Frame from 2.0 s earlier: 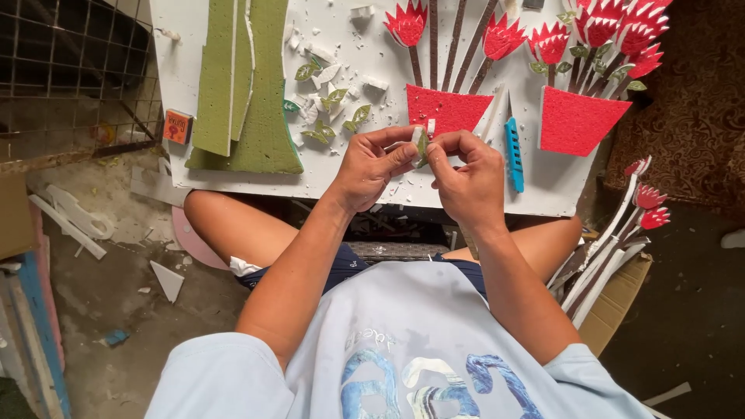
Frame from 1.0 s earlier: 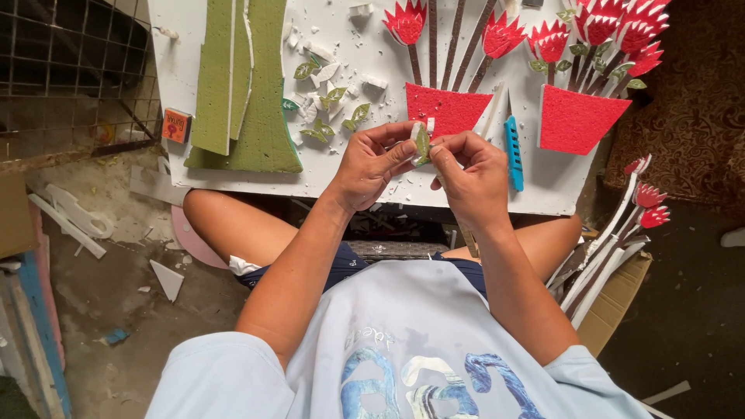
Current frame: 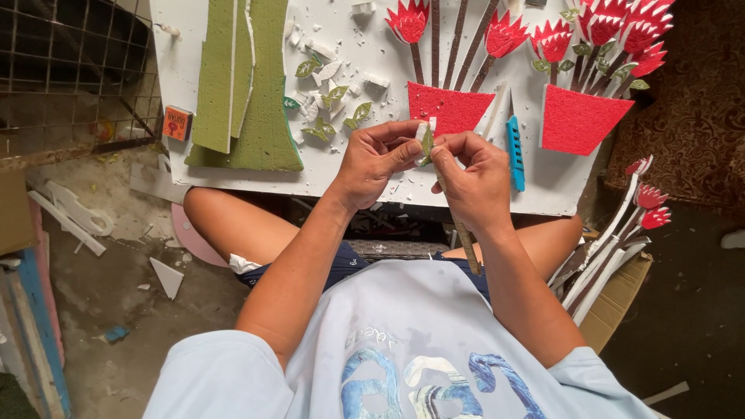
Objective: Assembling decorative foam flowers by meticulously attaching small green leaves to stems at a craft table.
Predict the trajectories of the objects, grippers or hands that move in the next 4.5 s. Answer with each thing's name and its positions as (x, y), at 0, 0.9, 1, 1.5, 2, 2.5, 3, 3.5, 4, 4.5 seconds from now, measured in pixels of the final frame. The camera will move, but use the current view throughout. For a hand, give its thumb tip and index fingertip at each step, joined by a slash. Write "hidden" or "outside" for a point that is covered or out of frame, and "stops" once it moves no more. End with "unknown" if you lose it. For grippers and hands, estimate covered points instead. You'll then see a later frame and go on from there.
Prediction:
brown stick-handled craft tool: (463, 234) (461, 229) (461, 230) (470, 211) (471, 231) (464, 211) (472, 246) hidden hidden hidden
right hand: (434, 149)/(434, 157) (435, 153)/(434, 161) (436, 155)/(436, 163) (455, 149)/(453, 158) (447, 145)/(445, 151) (454, 135)/(452, 140) (438, 149)/(437, 153) (433, 146)/(429, 156) stops

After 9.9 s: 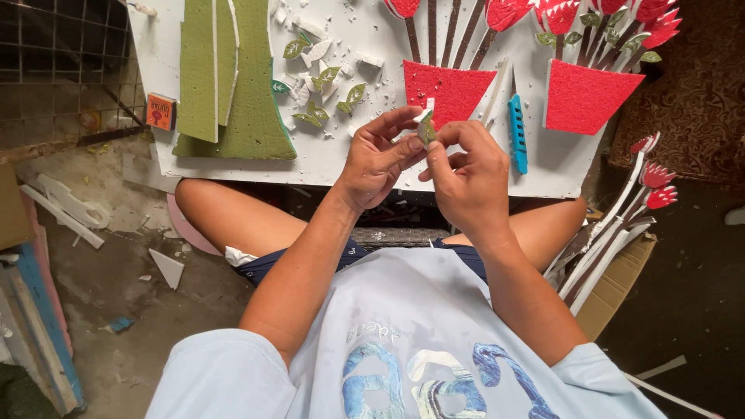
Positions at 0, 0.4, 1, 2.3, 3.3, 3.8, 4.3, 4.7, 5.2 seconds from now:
brown stick-handled craft tool: hidden (468, 244) (448, 206) (448, 197) (470, 247) (469, 246) (471, 252) (471, 254) (463, 252)

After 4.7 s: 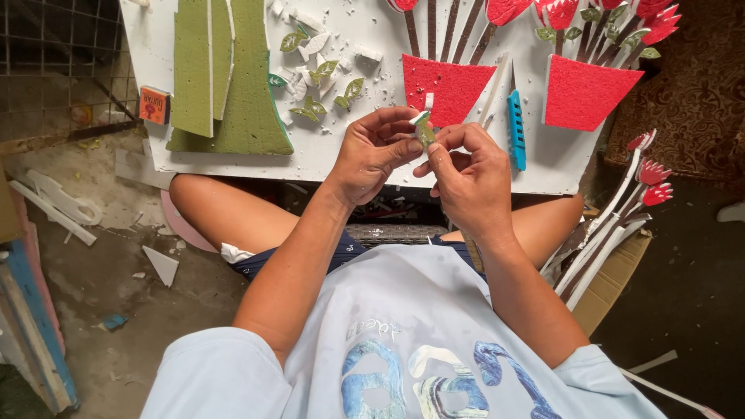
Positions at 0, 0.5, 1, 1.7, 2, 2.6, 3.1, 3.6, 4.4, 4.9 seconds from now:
small green foam leaf sprig: (424, 130) (427, 130) (428, 130) (423, 117) (430, 133) (431, 136) (429, 139) (428, 148) (418, 127) (418, 126)
brown stick-handled craft tool: (473, 251) (465, 249) (445, 205) (447, 215) (452, 198) (459, 202) (464, 228) hidden hidden hidden
left hand: (417, 143)/(413, 112) (422, 144)/(417, 110) (423, 139)/(418, 105) (427, 134)/(416, 100) (428, 139)/(427, 113) (410, 120)/(409, 112) (423, 132)/(418, 130) (421, 146)/(424, 126) (414, 135)/(419, 101) (415, 135)/(417, 102)
right hand: (435, 144)/(431, 155) (438, 141)/(431, 154) (446, 136)/(438, 142) (439, 141)/(432, 147) (443, 133)/(438, 136) (448, 130)/(444, 133) (443, 133)/(437, 136) (438, 135)/(438, 139) (431, 141)/(429, 150) (432, 143)/(430, 151)

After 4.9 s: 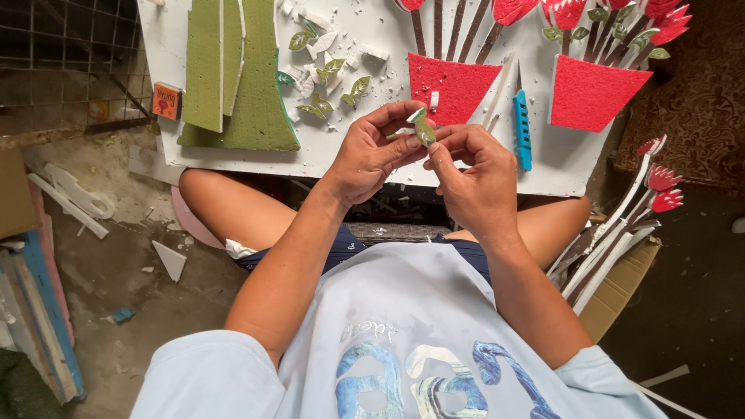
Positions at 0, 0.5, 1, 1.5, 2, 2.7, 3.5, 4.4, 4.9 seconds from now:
left hand: (419, 136)/(423, 104) (424, 139)/(424, 106) (423, 134)/(424, 102) (408, 126)/(410, 97) (414, 135)/(422, 107) stops
right hand: (436, 144)/(434, 153) (435, 141)/(431, 153) (439, 142)/(434, 152) (434, 160)/(431, 173) (439, 137)/(436, 144) (433, 136)/(431, 144) (435, 139)/(432, 149) stops

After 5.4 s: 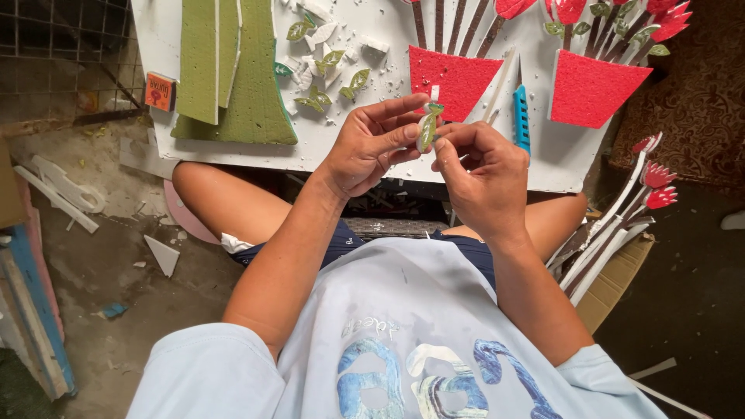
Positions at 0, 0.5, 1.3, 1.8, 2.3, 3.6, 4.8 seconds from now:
small green foam leaf sprig: (427, 128) (429, 127) (429, 127) (422, 118) (432, 136) (437, 147) (433, 149)
left hand: (414, 125)/(422, 95) (418, 124)/(423, 94) (419, 126)/(423, 93) (418, 129)/(418, 91) (399, 116)/(425, 110) (428, 140)/(437, 118) (427, 140)/(438, 119)
right hand: (439, 140)/(435, 148) (439, 140)/(435, 150) (439, 135)/(436, 149) (463, 131)/(460, 139) (454, 131)/(453, 136) (455, 136)/(452, 143) (448, 142)/(446, 149)

